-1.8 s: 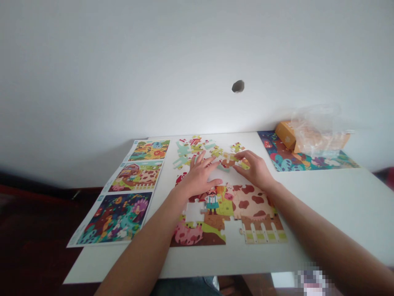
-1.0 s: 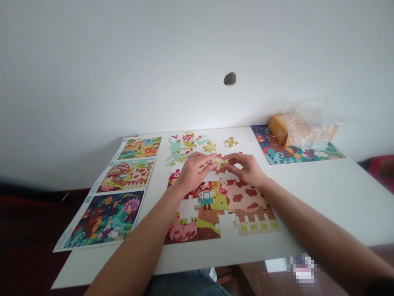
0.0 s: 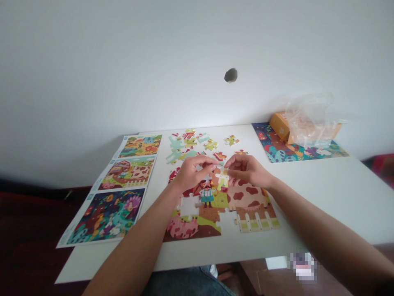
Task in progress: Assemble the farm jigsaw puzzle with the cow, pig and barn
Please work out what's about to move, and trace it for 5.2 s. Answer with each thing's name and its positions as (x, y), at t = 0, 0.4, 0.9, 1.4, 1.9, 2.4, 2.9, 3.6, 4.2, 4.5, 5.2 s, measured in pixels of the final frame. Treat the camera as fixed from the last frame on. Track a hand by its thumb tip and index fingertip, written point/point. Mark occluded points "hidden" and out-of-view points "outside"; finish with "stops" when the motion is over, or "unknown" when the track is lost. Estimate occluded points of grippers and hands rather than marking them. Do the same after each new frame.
green puzzle piece with white fence: (222, 176) (224, 180) (230, 221) (227, 225) (233, 225) stops
light blue sky puzzle piece: (175, 144) (175, 144) (175, 144) (175, 144) (175, 144) (175, 144) (175, 144) (175, 144) (176, 152) (175, 153) (178, 154)
left hand: (214, 166)/(218, 166) (218, 174)/(223, 167) (223, 195)/(216, 198) (217, 222)/(222, 223) (217, 216)/(221, 221) (194, 163)/(189, 176) (197, 177)/(185, 189) (175, 148)/(174, 154) (181, 155)/(177, 151) (179, 156)/(175, 150) (181, 153)/(183, 149)
right hand: (226, 173)/(227, 170) (228, 173)/(232, 169) (235, 212)/(232, 209) (236, 214)/(239, 210) (236, 215)/(241, 208) (238, 213)/(243, 205) (238, 203)/(244, 201) (235, 198)/(246, 195) (236, 198)/(245, 193) (236, 198)/(245, 195) (241, 162)/(246, 155)

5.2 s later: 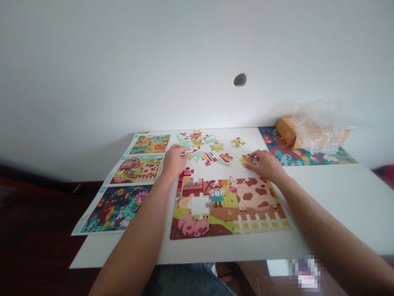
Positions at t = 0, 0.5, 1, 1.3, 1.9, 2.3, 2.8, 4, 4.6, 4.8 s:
brown and green puzzle piece with chick: (247, 160) (245, 156) (237, 161) (224, 175) (219, 183) (203, 197) (195, 204) (199, 203) stops
left hand: (187, 153)/(190, 149) (194, 157)/(194, 152) (193, 157)/(194, 152) (193, 157)/(194, 152) (202, 155)/(203, 154) (210, 189)/(206, 190) (201, 197)/(192, 198) (199, 197)/(191, 203) (198, 195)/(189, 201) (196, 195)/(185, 201)
right hand: (246, 164)/(251, 157) (248, 155)/(250, 152) (241, 160)/(244, 157) (231, 174)/(233, 172) (225, 179)/(226, 178) (218, 190)/(217, 188) (218, 192)/(215, 190) (218, 209)/(206, 203) (216, 219)/(207, 216) (216, 219)/(206, 216)

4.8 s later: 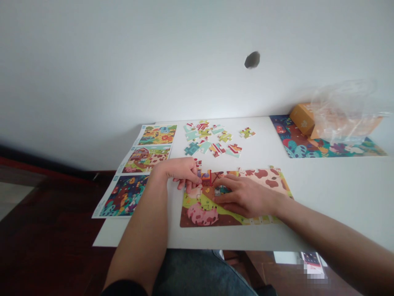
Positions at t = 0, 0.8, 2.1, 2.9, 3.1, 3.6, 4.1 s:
light blue sky puzzle piece: (192, 149) (192, 149) (192, 149) (192, 146) (192, 145) (210, 146) (212, 153)
left hand: (204, 185)/(193, 190) (203, 192)/(194, 196) (212, 175)/(206, 176) (198, 150)/(189, 146) (199, 150)/(189, 144) (210, 147)/(207, 150) (207, 151)/(213, 151)
right hand: (225, 208)/(215, 205) (225, 208)/(216, 206) (250, 169)/(255, 170) (245, 171)/(247, 170) (244, 177)/(242, 172) (240, 174)/(237, 169) (236, 171)/(233, 167)

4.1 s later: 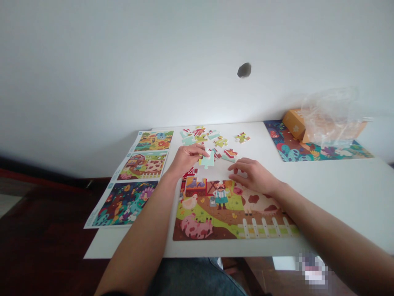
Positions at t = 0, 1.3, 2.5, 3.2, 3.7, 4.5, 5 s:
light blue sky puzzle piece: (207, 160) (224, 169) (251, 149) stops
orange and red barn roof puzzle piece: (230, 155) (230, 155) (230, 155) (230, 157) (228, 160) (220, 164) (218, 166)
left hand: (203, 157)/(209, 156) (218, 166)/(220, 165) (200, 157)/(194, 150) (211, 161)/(210, 154) (214, 164)/(217, 157) (217, 165)/(215, 159) (214, 161)/(214, 160)
right hand: (231, 176)/(229, 172) (231, 166)/(228, 166) (258, 152)/(259, 145) (235, 166)/(234, 162) (234, 166)/(231, 165) (241, 170)/(224, 163) (236, 173)/(221, 169)

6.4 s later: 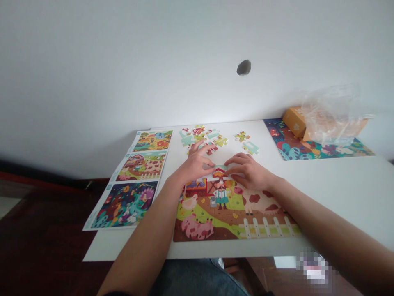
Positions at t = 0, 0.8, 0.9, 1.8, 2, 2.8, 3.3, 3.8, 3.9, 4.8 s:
orange and red barn roof puzzle piece: (219, 173) (220, 175) (220, 176) (221, 174) (224, 172) (227, 162) (230, 160) (231, 156) stops
red barn puzzle piece with white window: (198, 131) (198, 131) (198, 131) (198, 131) (198, 131) (198, 131) (198, 131) (198, 128) (199, 125) (218, 169)
left hand: (215, 168)/(214, 169) (214, 171)/(214, 170) (214, 172)/(214, 170) (218, 177)/(217, 167) (217, 176)/(218, 165) (203, 153)/(203, 148) (197, 140)/(194, 136) (201, 132)/(195, 125) (200, 128)/(195, 121) (217, 167)/(220, 164)
right hand: (234, 176)/(225, 176) (227, 173)/(223, 172) (227, 174)/(223, 173) (227, 172)/(224, 172) (231, 166)/(225, 166) (229, 167)/(227, 161) (235, 161)/(232, 159) (235, 158)/(233, 157) (235, 158)/(233, 157) (227, 174)/(220, 170)

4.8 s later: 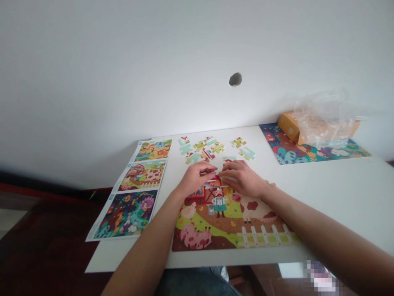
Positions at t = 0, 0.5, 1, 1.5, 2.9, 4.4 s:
orange and red barn roof puzzle piece: (228, 160) (228, 160) (228, 160) (228, 160) (228, 160) (222, 168)
left hand: (214, 175)/(217, 171) (215, 178)/(219, 177) (216, 183)/(217, 184) (195, 166)/(206, 170) (199, 173)/(209, 174) (207, 176)/(209, 167)
right hand: (224, 181)/(218, 177) (227, 179)/(219, 178) (228, 179)/(221, 178) (233, 178)/(223, 180) (246, 159)/(238, 157) (227, 171)/(225, 167)

